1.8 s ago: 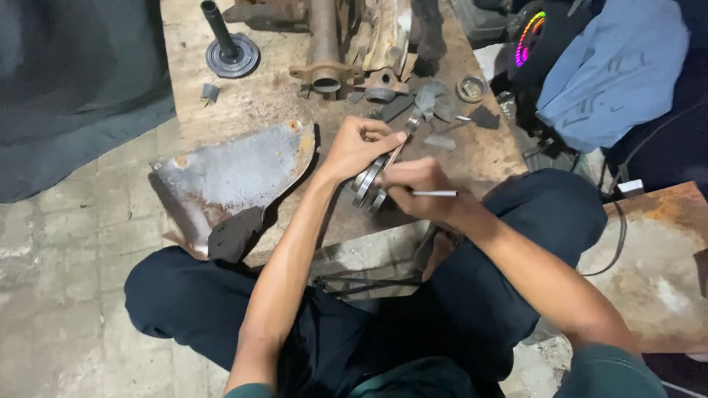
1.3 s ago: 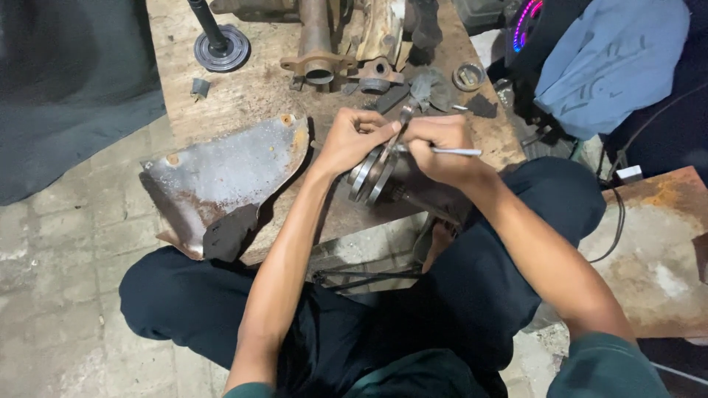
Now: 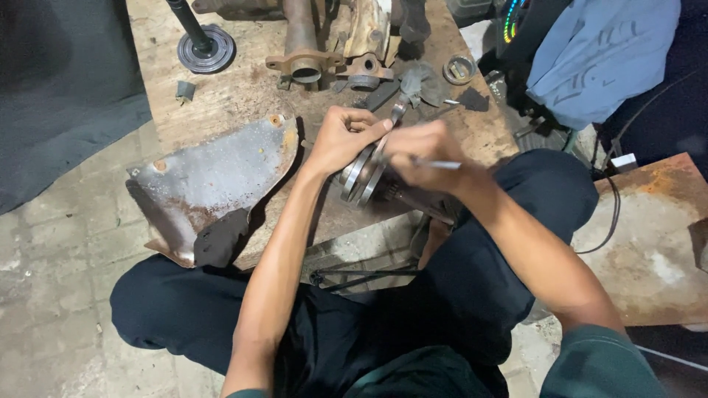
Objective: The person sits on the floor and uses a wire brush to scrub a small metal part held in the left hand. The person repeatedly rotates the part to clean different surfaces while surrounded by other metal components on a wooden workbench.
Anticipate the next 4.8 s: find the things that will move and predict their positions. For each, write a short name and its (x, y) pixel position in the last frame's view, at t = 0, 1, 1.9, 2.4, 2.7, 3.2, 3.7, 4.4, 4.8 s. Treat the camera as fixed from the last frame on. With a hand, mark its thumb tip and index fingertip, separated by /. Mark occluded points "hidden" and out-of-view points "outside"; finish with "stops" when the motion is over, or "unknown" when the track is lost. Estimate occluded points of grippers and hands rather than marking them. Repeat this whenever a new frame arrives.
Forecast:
steel crankshaft with connecting rod: (365, 172) (365, 172) (365, 172) (365, 171) (367, 168) (370, 175) (376, 163) stops
small white-handled brush: (423, 163) (423, 164) (422, 169) (423, 167) (454, 135) (428, 191) (428, 161) (419, 187) (418, 185)
left hand: (388, 124)/(385, 134) (390, 126)/(387, 134) (389, 125)/(385, 135) (384, 123)/(382, 127) (391, 130)/(388, 125) (385, 146)/(390, 146) (382, 131)/(381, 126) (373, 123)/(372, 120) (376, 125)/(375, 124)
right hand: (390, 151)/(392, 165) (398, 142)/(397, 162) (396, 148)/(396, 175) (397, 142)/(397, 169) (433, 110)/(412, 120) (411, 163)/(402, 162) (412, 133)/(414, 123) (400, 154)/(396, 174) (398, 149)/(400, 172)

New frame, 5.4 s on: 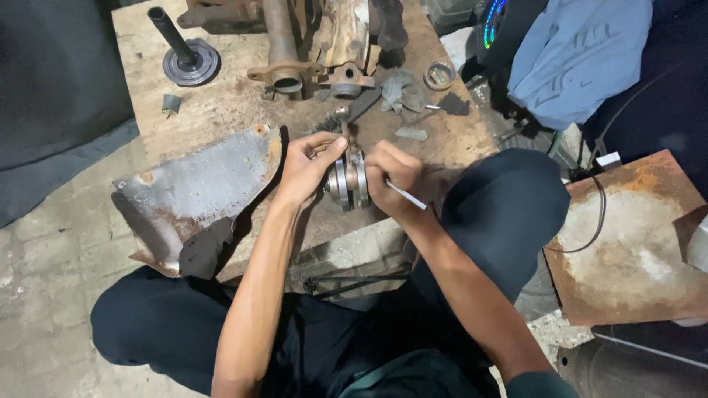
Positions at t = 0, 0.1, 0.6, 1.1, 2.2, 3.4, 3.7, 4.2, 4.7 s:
small white-handled brush: (395, 187) (402, 184) (403, 170) (405, 162) (402, 177) (454, 156) (453, 158) (408, 161) (409, 176)
left hand: (346, 138)/(348, 138) (348, 138)/(349, 136) (353, 142)/(354, 141) (354, 140)/(355, 139) (355, 146)/(358, 141) (354, 155)/(359, 143) (354, 152)/(358, 140) (351, 144)/(356, 147) (332, 123)/(361, 136)
right hand: (369, 154)/(367, 177) (377, 156)/(376, 180) (376, 154)/(376, 174) (375, 153)/(374, 167) (375, 158)/(381, 182) (432, 131)/(420, 148) (429, 132)/(416, 151) (385, 142)/(377, 155) (385, 159)/(375, 168)

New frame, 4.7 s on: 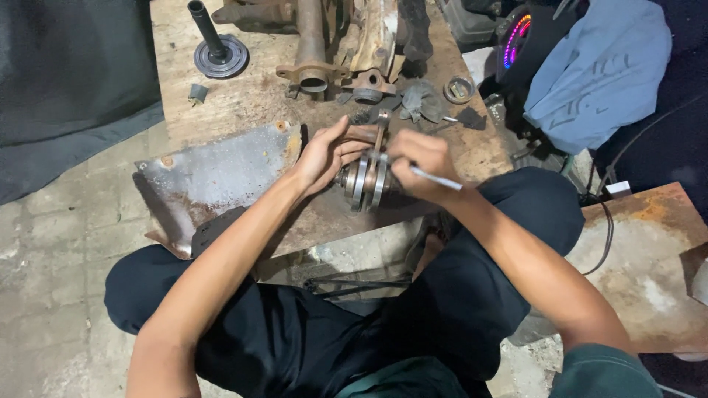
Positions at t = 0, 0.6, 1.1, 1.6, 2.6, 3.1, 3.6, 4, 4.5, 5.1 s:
small white-handled brush: (419, 171) (427, 160) (428, 160) (419, 180) (414, 186) (435, 153) (457, 144) (461, 158) (429, 161) (422, 162)
left hand: (350, 113)/(376, 129) (371, 158)/(380, 139) (383, 169)/(382, 145) (381, 163)/(382, 143) (378, 174)/(385, 149) (385, 168)/(385, 148) (373, 135)/(384, 137) (384, 150)/(391, 149) (390, 153)/(390, 133) (391, 137)/(387, 148)
right hand: (398, 153)/(387, 161) (406, 141)/(397, 149) (408, 138)/(405, 149) (395, 168)/(402, 169) (390, 174)/(397, 181) (406, 140)/(413, 143) (441, 127)/(443, 116) (444, 134)/(424, 137) (404, 149)/(405, 139) (397, 142)/(398, 140)

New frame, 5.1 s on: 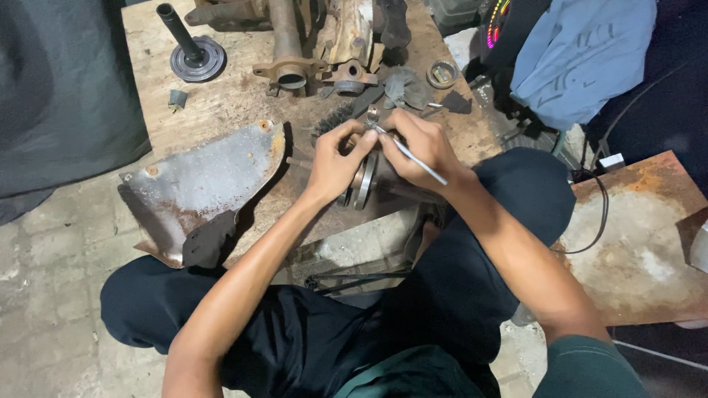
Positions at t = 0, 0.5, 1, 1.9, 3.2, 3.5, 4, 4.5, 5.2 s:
small white-handled brush: (408, 154) (416, 150) (412, 153) (408, 153) (406, 158) (412, 156) (399, 174) (448, 161) (426, 155)
left hand: (375, 131)/(371, 142) (379, 139)/(374, 141) (377, 140)/(374, 144) (376, 147)/(378, 143) (372, 143)/(376, 142) (374, 147)/(377, 142) (356, 139)/(370, 139) (378, 143)/(384, 134) (378, 142)/(380, 146)
right hand: (381, 135)/(382, 133) (388, 132)/(393, 143) (385, 137)/(392, 146) (378, 132)/(397, 141) (380, 135)/(395, 142) (383, 132)/(397, 141) (371, 157)/(383, 166) (420, 140)/(421, 133) (404, 129)/(391, 145)

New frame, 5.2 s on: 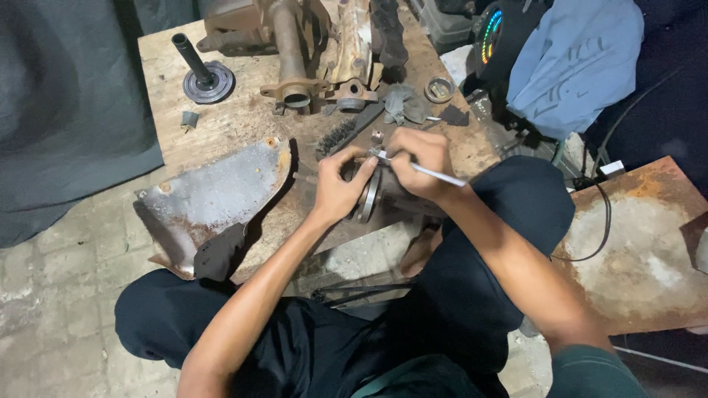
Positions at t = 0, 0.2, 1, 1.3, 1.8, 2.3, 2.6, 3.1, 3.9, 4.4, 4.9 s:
small white-handled brush: (419, 168) (413, 167) (407, 155) (407, 158) (434, 126) (414, 163) (404, 159) (404, 158) (404, 154) (402, 143) (407, 156)
right hand: (398, 144)/(386, 160) (388, 139)/(394, 158) (389, 127)/(386, 145) (390, 131)/(387, 147) (410, 104)/(417, 92) (378, 138)/(381, 149) (376, 131)/(379, 141) (377, 132)/(385, 145) (376, 127)/(383, 142) (369, 131)/(380, 142) (374, 135)/(386, 147)

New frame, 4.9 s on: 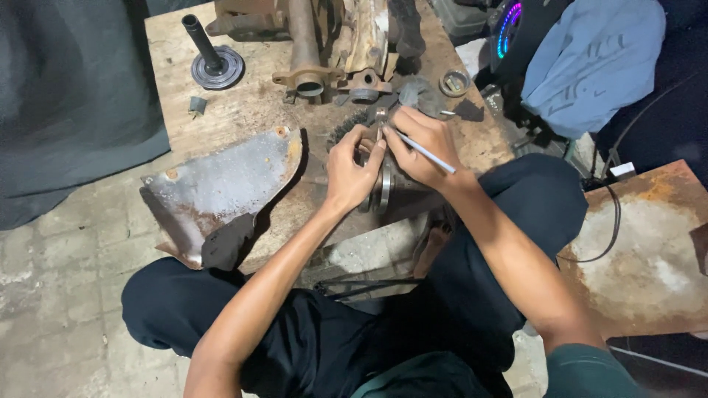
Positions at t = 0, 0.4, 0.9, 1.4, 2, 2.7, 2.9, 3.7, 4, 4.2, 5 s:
small white-handled brush: (419, 148) (462, 114) (437, 138) (436, 135) (440, 138) (440, 140) (447, 139) (439, 142) stops
right hand: (387, 125)/(398, 139) (418, 90)/(423, 108) (389, 124)/(400, 131) (397, 116)/(402, 124) (386, 130)/(394, 130) (399, 120)/(399, 126) (411, 117)/(408, 120) (397, 117)/(397, 123) (401, 125)/(400, 133) (395, 124)/(394, 133) (402, 124)/(399, 126)

